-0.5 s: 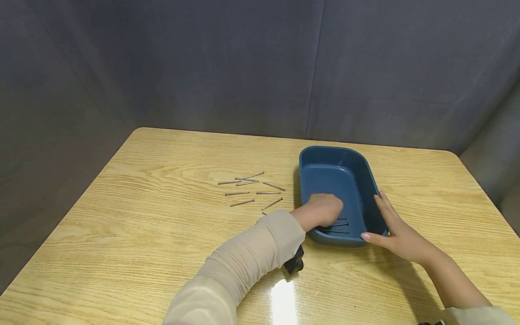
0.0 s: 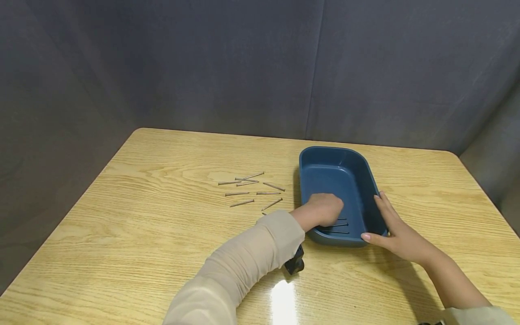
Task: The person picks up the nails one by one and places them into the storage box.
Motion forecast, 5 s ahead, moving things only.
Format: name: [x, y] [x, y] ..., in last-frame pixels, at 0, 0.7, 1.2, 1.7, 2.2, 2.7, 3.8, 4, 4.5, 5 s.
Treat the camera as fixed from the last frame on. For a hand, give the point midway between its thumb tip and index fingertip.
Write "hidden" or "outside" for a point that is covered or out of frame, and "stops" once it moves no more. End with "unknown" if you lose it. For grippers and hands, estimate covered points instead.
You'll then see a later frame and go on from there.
metal nail: [264, 214] [264, 214] [264, 214] [264, 214] [264, 214] [264, 214] [264, 214] [264, 214] [264, 214] [283, 220]
left hand: [332, 212] [330, 207] [326, 205] [318, 201] [308, 202] [295, 200] [276, 212] [273, 212] stops

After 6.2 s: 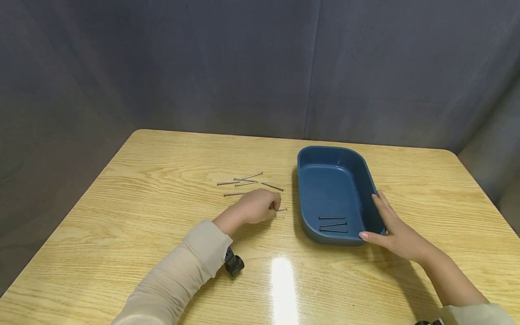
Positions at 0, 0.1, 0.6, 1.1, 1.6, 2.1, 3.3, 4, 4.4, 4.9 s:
metal nail: [279, 210] [280, 209] [284, 203] [294, 200] [306, 201] [317, 200] [335, 204] [343, 205] [346, 207] [345, 209]
left hand: [275, 209] [275, 208] [280, 202] [289, 199] [300, 200] [309, 201] [327, 204] [333, 205] stops

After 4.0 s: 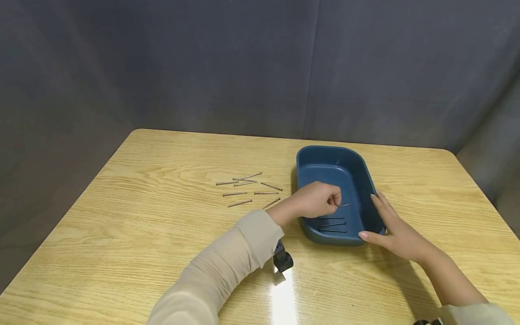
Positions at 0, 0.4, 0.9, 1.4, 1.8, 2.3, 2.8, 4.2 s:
metal nail: [342, 205] [345, 207] [344, 208] [342, 209] [340, 211] [337, 214] stops

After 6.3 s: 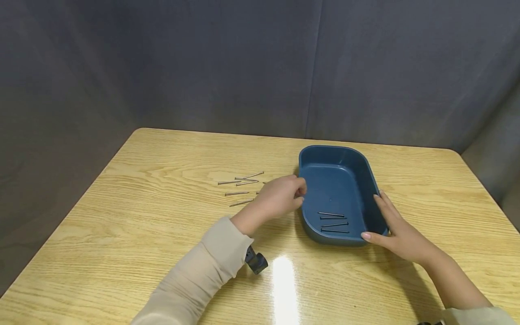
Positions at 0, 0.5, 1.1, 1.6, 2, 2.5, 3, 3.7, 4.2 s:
left hand: [302, 196] [288, 195] [279, 198] [275, 198] [274, 199] [272, 203] [272, 204] [273, 202] [275, 199]

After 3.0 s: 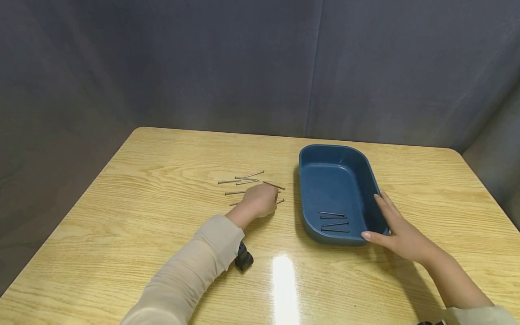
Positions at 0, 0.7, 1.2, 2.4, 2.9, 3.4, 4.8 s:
metal nail: [279, 202] [281, 199] [283, 196] [310, 188] [320, 191] [332, 195] [343, 202]
left hand: [272, 203] [274, 201] [275, 198] [302, 190] [312, 192] [323, 195] [333, 201]

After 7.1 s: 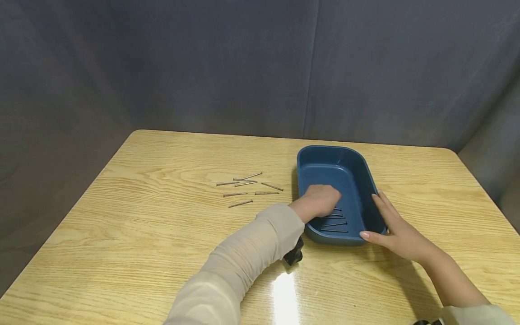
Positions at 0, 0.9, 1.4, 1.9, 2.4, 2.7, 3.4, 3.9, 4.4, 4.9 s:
left hand: [330, 201] [334, 198] [324, 191] [310, 190] [292, 188] [283, 188] [259, 196] [249, 199] stops

